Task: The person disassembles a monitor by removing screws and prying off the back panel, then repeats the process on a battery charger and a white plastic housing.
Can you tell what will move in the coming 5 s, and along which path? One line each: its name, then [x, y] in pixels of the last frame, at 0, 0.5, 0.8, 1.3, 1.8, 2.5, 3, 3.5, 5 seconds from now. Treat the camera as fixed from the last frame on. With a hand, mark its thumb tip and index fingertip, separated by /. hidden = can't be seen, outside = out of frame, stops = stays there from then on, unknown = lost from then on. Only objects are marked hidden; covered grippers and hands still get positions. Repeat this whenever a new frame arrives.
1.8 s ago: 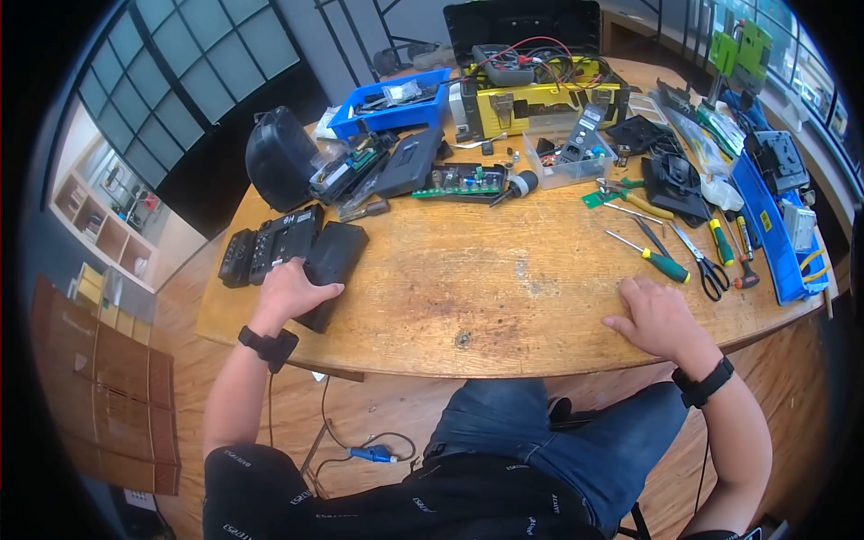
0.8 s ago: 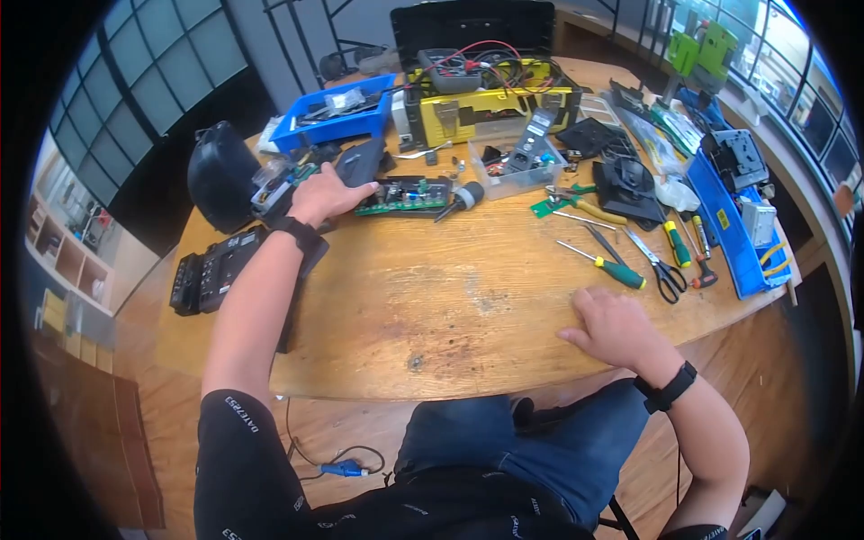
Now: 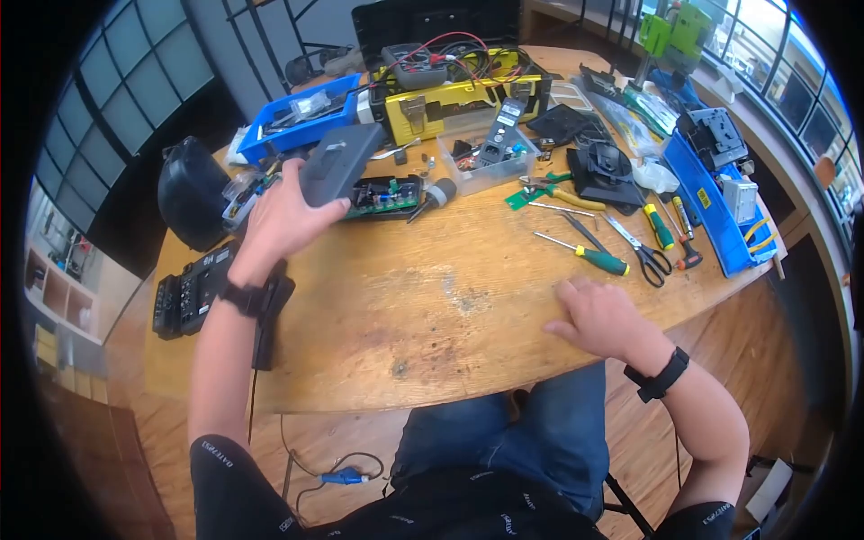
dark gray plastic back cover: [337, 165] [495, 249] [484, 251] stops
green and yellow screwdriver: [591, 256] [591, 256] [596, 247] [536, 227] [518, 234] [500, 231] [493, 236] [497, 233] [502, 240]
left hand: [340, 203]/[295, 172] [469, 301]/[464, 226] [462, 301]/[455, 225] stops
right hand: [547, 327]/[569, 303] [614, 275]/[626, 253] [616, 260]/[625, 245] [548, 212]/[559, 202] [525, 220]/[537, 209] [495, 213]/[505, 198] [489, 222]/[495, 206] [491, 219]/[502, 200] [503, 223]/[512, 210]

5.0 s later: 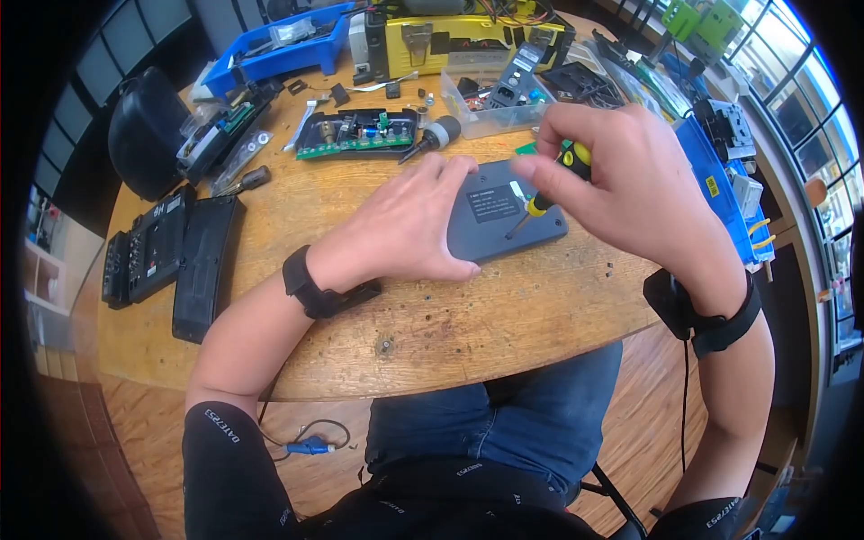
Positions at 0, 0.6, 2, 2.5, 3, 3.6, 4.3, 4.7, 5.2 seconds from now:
right hand: [552, 172]/[562, 157] [558, 177]/[558, 151] [550, 170]/[548, 146] [556, 167]/[569, 156] [552, 176]/[553, 153] [540, 170]/[552, 146] [550, 179]/[562, 158] [550, 170]/[552, 139] [546, 167]/[556, 145]

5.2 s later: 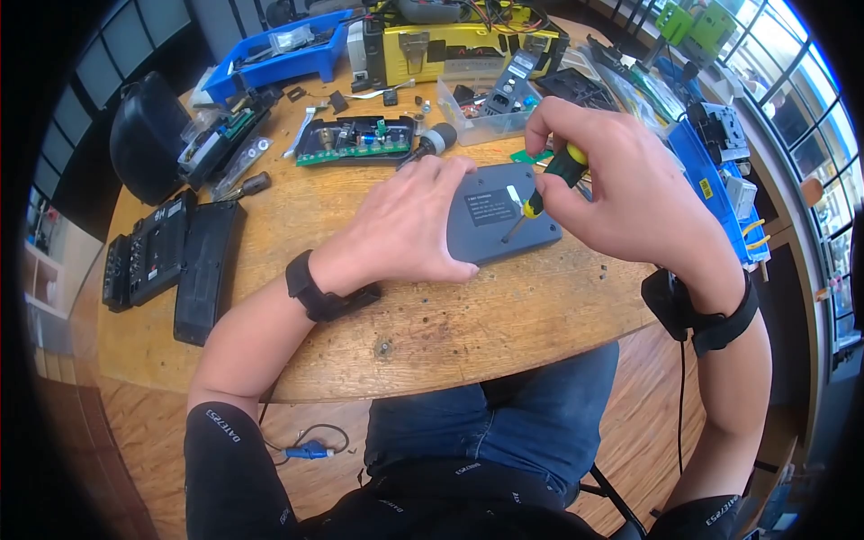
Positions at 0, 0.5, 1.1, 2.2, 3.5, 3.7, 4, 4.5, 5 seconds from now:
dark gray plastic back cover: [498, 213] [499, 215] [499, 214] [477, 164] [492, 160] [409, 190] [394, 211] [393, 231] [311, 198]
green and yellow screwdriver: [544, 193] [547, 199] [546, 197] [618, 198] [648, 245] [648, 249] stops
left hand: [462, 262]/[467, 169] [464, 266]/[463, 174] [464, 265]/[462, 174] [446, 215]/[432, 136] [441, 190]/[436, 162] [365, 180]/[385, 202] [342, 179]/[380, 217] [347, 243]/[356, 253] [263, 212]/[275, 224]
right hand: [537, 173]/[548, 152] [552, 180]/[560, 162] [549, 180]/[554, 154] [640, 181]/[646, 178] [658, 227]/[663, 227] stops

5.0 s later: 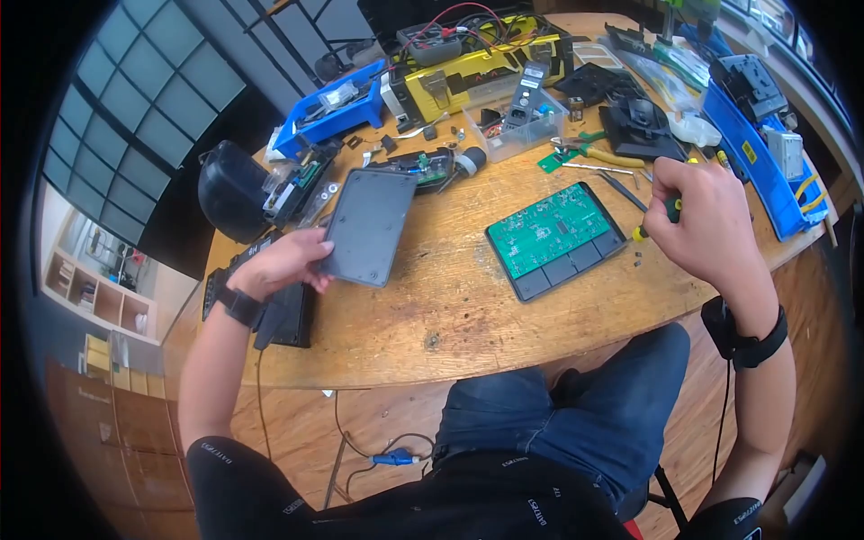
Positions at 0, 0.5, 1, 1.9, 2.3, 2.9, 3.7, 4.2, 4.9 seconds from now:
dark gray plastic back cover: [367, 225] [371, 277] [371, 277] [371, 277] [371, 277] [371, 277] [375, 278] [350, 269] [346, 275]
device body with green circuit board: [556, 240] [556, 240] [556, 240] [556, 240] [556, 240] [556, 240] [556, 240] [556, 240] [571, 253]
long black plastic housing: [288, 305] [288, 305] [288, 305] [281, 289] stops
left hand: [331, 240]/[342, 248] [365, 268]/[351, 263] [443, 257]/[431, 258] [320, 280]/[302, 259] [311, 301]/[288, 280] [300, 305]/[278, 287] [359, 304]/[327, 282] [375, 300]/[343, 274] [526, 229]/[512, 214]
right hand: [661, 201]/[669, 199] [652, 199]/[660, 197] [649, 200]/[657, 199] [646, 197]/[655, 197] [647, 207]/[657, 203] [650, 207]/[657, 201] [646, 214]/[658, 207] stops

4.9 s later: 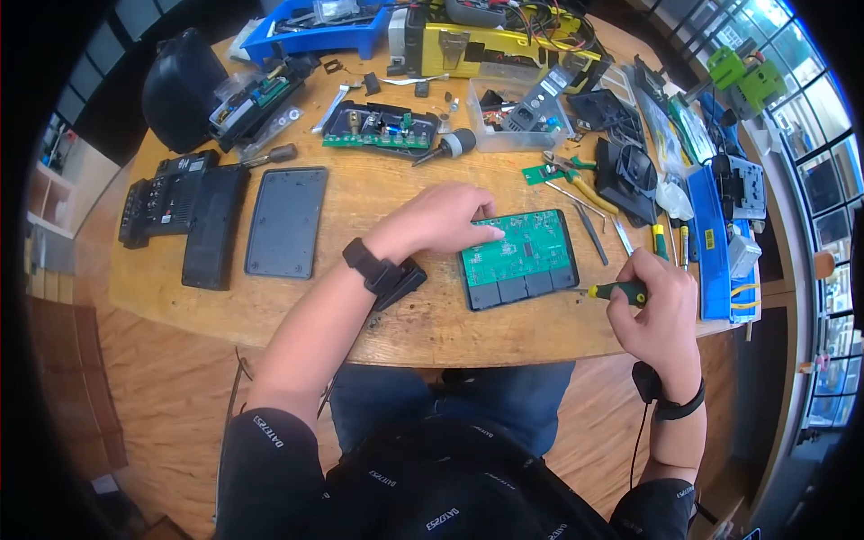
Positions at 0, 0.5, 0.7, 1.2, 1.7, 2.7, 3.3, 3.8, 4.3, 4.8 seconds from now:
green and yellow screwdriver: [607, 292] [607, 286] [604, 287] [613, 268] [605, 271] [596, 259] stops
right hand: [621, 292]/[633, 287] [620, 288]/[631, 282] [618, 290]/[631, 281] [623, 270]/[638, 266] [617, 266]/[629, 266] [603, 259]/[616, 250] [610, 259]/[622, 242] [612, 252]/[624, 243] [605, 253]/[625, 246] [609, 260]/[622, 249]

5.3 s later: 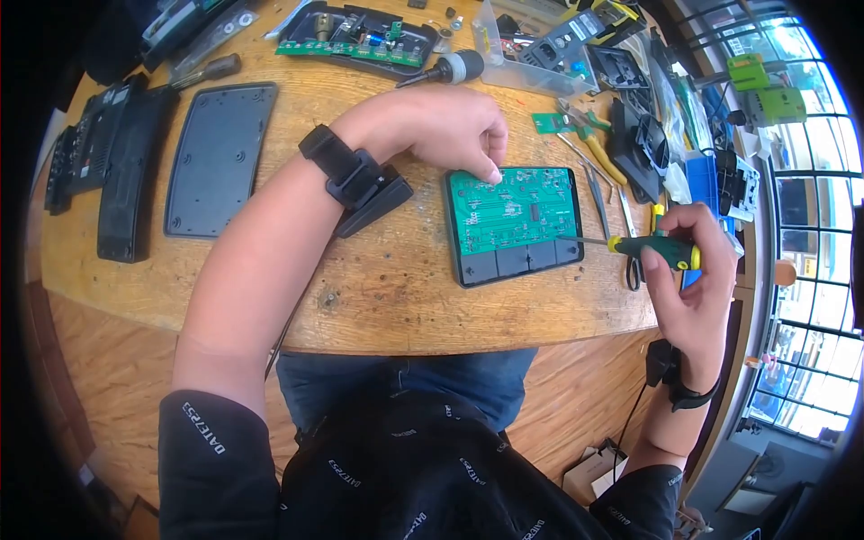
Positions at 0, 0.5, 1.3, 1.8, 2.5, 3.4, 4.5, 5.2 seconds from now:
green and yellow screwdriver: [632, 246] [631, 248] [637, 238] [629, 231] [606, 250] [591, 255] [581, 268] [579, 257]
left hand: [492, 183]/[487, 162] [491, 183]/[486, 162] [494, 180]/[491, 155] [505, 222]/[522, 204] [506, 210]/[506, 198] stops
right hand: [652, 247]/[670, 233] [651, 247]/[668, 235] [661, 233]/[673, 236] [665, 229]/[674, 230] [637, 247]/[650, 243] [617, 252]/[631, 247] [599, 265]/[624, 265] [592, 262]/[618, 247]

